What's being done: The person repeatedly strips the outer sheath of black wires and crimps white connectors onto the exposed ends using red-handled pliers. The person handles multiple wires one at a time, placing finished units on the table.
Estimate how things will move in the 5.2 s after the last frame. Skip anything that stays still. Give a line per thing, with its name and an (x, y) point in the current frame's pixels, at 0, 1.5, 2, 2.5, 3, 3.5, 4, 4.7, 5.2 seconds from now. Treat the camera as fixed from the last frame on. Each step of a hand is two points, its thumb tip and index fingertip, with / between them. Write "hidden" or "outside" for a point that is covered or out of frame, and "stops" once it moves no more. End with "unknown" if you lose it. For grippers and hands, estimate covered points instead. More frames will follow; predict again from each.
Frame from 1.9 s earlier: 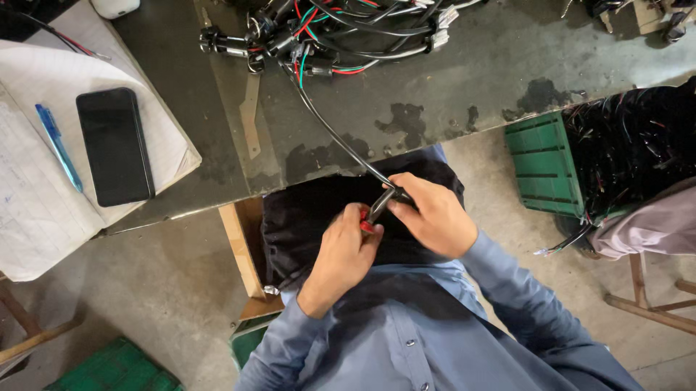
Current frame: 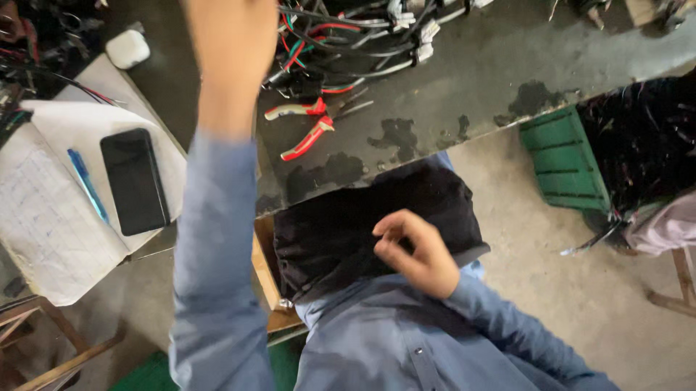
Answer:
red-handled pliers: (320, 117) (320, 117) (320, 117) (320, 117) (320, 117) (320, 117) (320, 117) (333, 180) (374, 241)
black cable with ignition switch: hidden (286, 232) (265, 215) (295, 198) (301, 193) (301, 243) (286, 254) (386, 149) (311, 201)
left hand: outside/(252, 11) (299, 228)/(319, 215) (279, 233)/(314, 241) (366, 240)/(354, 220) (356, 245)/(344, 214) (373, 248)/(363, 221) (365, 264)/(367, 249) (340, 191)/(326, 179) (390, 243)/(387, 224)
right hand: (379, 250)/(379, 232) (357, 254)/(363, 230) (374, 258)/(363, 246) (373, 251)/(365, 230) (375, 254)/(362, 238) (374, 252)/(369, 232) (381, 260)/(381, 258) (412, 215)/(409, 200) (395, 253)/(380, 217)

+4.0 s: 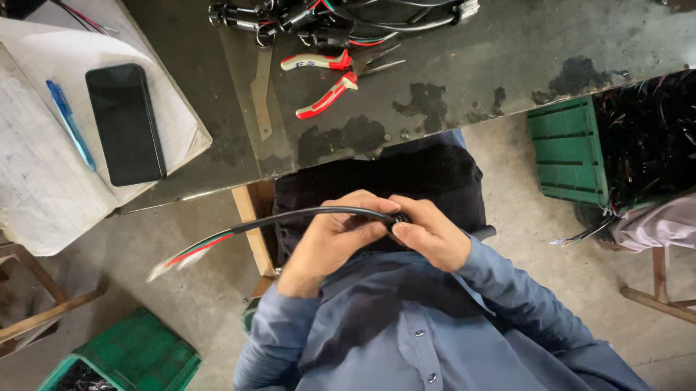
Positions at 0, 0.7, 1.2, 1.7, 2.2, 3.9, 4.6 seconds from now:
red-handled pliers: (345, 75) (354, 137) (392, 208) (376, 199) (377, 204) (345, 66) (345, 66)
black cable with ignition switch: (296, 213) (414, 108) (331, 157) (340, 142) (340, 147) hidden hidden
left hand: (380, 231)/(385, 215) (361, 150)/(348, 135) (409, 212)/(409, 191) (375, 206)/(364, 194) (384, 213)/(370, 204) outside (397, 205)/(401, 211)
right hand: (397, 229)/(395, 226) (434, 184)/(432, 168) (419, 222)/(404, 182) (402, 194)/(398, 172) (402, 195)/(407, 165) (429, 188)/(437, 175) (450, 139)/(425, 146)

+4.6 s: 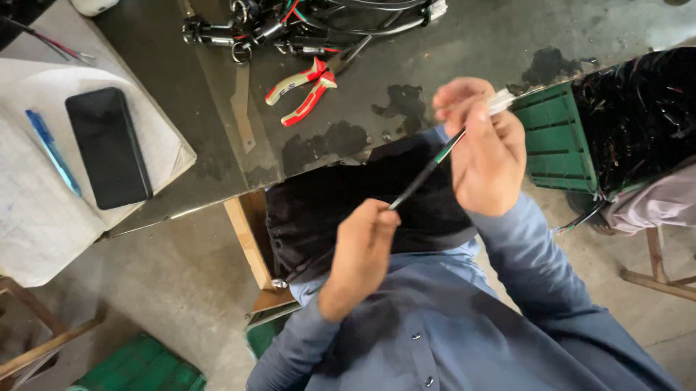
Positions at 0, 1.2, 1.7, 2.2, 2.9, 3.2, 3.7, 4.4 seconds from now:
red-handled pliers: (322, 78) (322, 78) (322, 78) (322, 78) (322, 78) (357, 157) (392, 183) (376, 187)
black cable with ignition switch: (418, 182) (283, 182) (297, 167) (313, 210) (375, 102) (386, 101) (355, 141) (354, 106)
left hand: (386, 210)/(391, 215) (362, 221)/(346, 202) (376, 220)/(358, 198) (384, 222)/(385, 207) (355, 126)/(326, 86) (369, 176)/(359, 159) (402, 191)/(400, 172) (378, 198)/(365, 189)
right hand: (431, 141)/(409, 150) (374, 230)/(373, 198) (378, 227)/(374, 198) (384, 228)/(385, 211) (416, 186)/(414, 165) (422, 174)/(416, 157) (415, 195)/(399, 165) (399, 178)/(394, 156)

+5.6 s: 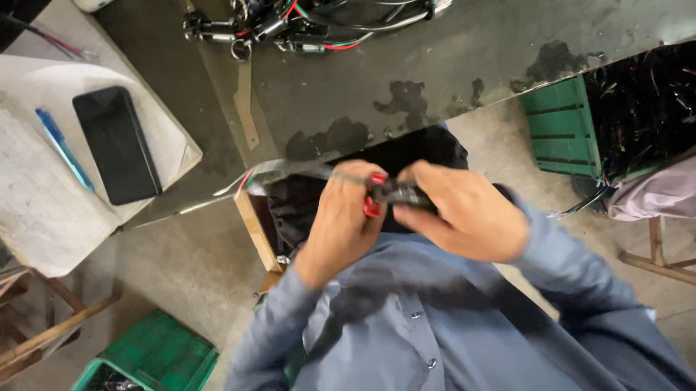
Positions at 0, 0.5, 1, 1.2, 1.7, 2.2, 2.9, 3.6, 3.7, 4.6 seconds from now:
red-handled pliers: (374, 195) (341, 146) (321, 86) stops
black cable with ignition switch: hidden hidden hidden (382, 157) (402, 164) (309, 137) (365, 173) (274, 154) (288, 150) (316, 155)
left hand: (387, 197)/(377, 180) (349, 155)/(325, 128) unknown
right hand: (404, 214)/(408, 193) (554, 67)/(632, 29) (406, 161)/(417, 131) (447, 125)/(421, 110) (439, 117)/(417, 125) (349, 217)/(353, 192) (372, 181)/(357, 149) (364, 225)/(362, 200) (368, 223)/(364, 198) (367, 220)/(356, 193)

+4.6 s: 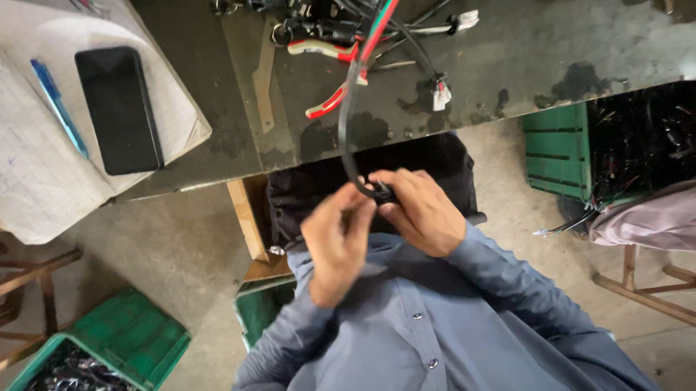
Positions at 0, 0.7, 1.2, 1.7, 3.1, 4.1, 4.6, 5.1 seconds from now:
red-handled pliers: (350, 63) (350, 63) (360, 81) (398, 182) (391, 185) (381, 178) (386, 194) (383, 191)
black cable with ignition switch: (345, 136) (329, 159) (413, 79) (370, 124) (379, 131) (347, 115) (321, 210) (341, 186)
left hand: (376, 196)/(358, 165) (386, 210)/(391, 196) (363, 102)/(349, 64) (409, 199)/(404, 180) (409, 191)/(398, 177) (387, 183)/(372, 178) (401, 190)/(397, 167) (398, 186)/(389, 168)
right hand: (385, 210)/(379, 181) (398, 212)/(394, 208) (420, 157)/(422, 134) (425, 196)/(412, 162) (415, 188)/(423, 164) (404, 174)/(416, 159) (421, 234)/(416, 195) (415, 216)/(416, 179)

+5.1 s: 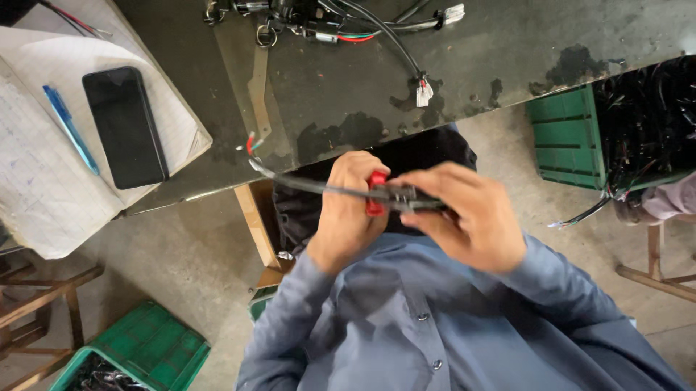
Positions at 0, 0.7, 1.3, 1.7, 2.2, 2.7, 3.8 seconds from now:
red-handled pliers: (376, 193) (350, 156) (328, 102) (311, 59) stops
black cable with ignition switch: (332, 190) (637, 7) hidden hidden hidden hidden hidden
black cable with ignition switch: hidden hidden outside (350, 113) (400, 149) (317, 135) (270, 154)
left hand: (390, 187)/(378, 170) (367, 166)/(346, 149) (335, 9)/outside (341, 131)/(356, 120) (401, 183)/(390, 154) (326, 168)/(347, 159) (305, 170)/(331, 167)
right hand: (407, 216)/(405, 178) (530, 91)/(588, 49) (387, 118)/(399, 60) (364, 221)/(347, 191) (446, 105)/(423, 120) (367, 222)/(358, 190) (382, 205)/(379, 176)

